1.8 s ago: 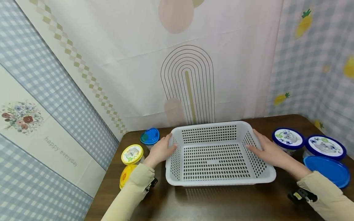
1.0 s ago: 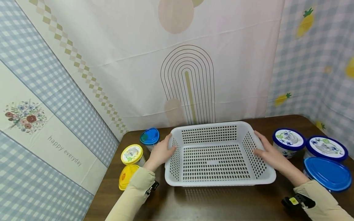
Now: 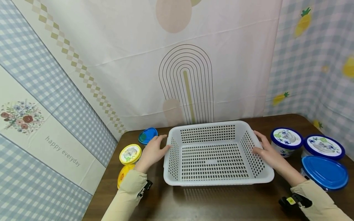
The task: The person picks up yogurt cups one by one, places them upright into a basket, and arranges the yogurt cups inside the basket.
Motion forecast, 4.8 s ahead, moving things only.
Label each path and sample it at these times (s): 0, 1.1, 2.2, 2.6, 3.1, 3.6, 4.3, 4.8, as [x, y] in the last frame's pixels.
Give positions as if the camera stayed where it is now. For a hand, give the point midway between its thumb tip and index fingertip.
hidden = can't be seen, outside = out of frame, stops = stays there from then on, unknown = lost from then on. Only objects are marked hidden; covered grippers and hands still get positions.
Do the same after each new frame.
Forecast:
left hand: [170, 140] [158, 135] [144, 141] [134, 144] [127, 148] [128, 154] [132, 159] [129, 163]

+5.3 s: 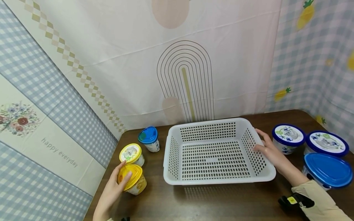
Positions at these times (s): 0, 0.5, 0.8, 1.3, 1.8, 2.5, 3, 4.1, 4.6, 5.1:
yogurt cup with solid yellow triangular lid: [133, 179] [132, 179] [132, 179] [132, 179] [133, 178] [134, 177] [131, 173] [128, 155] [146, 143] [158, 140]
left hand: [130, 166] [128, 168] [129, 170] [129, 171] [131, 172] [132, 170] [128, 166] [125, 150] [143, 139] [157, 135]

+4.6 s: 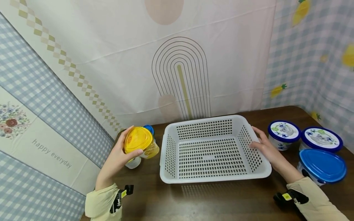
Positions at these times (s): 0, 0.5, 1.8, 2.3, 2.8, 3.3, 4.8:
yogurt cup with solid yellow triangular lid: [141, 142] [154, 139] [172, 123] [180, 119] [191, 117] [203, 119] [223, 128]
left hand: [138, 138] [153, 134] [172, 117] [180, 111] [191, 109] [204, 111] [225, 121]

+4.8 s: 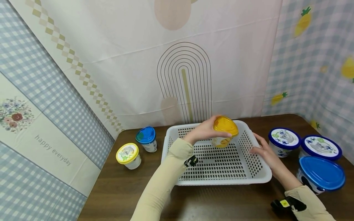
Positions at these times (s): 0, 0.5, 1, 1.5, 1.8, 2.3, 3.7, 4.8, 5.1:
yogurt cup with solid yellow triangular lid: [225, 131] [226, 134] [227, 135] [228, 136] [228, 136] [228, 136] [233, 137] stops
left hand: [227, 125] [229, 127] [229, 128] [231, 130] [231, 130] [230, 129] [234, 130] stops

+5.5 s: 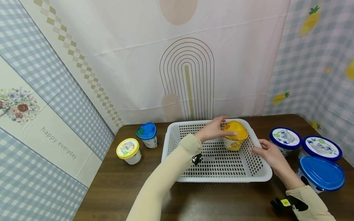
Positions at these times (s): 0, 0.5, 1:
left hand: [233, 125] [225, 118] [208, 116]

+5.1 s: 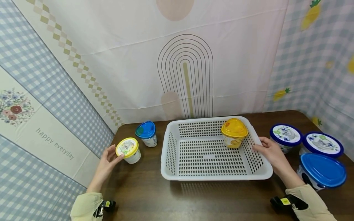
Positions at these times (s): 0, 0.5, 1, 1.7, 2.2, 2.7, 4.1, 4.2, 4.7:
white yogurt cup with round yellow-rimmed lid: [128, 150] [128, 150] [129, 150] [129, 150] [126, 151] [120, 151] [97, 139] [97, 137] [104, 126]
left hand: [120, 150] [122, 150] [123, 150] [126, 149] [123, 151] [117, 150] [93, 141] [93, 139] [101, 127]

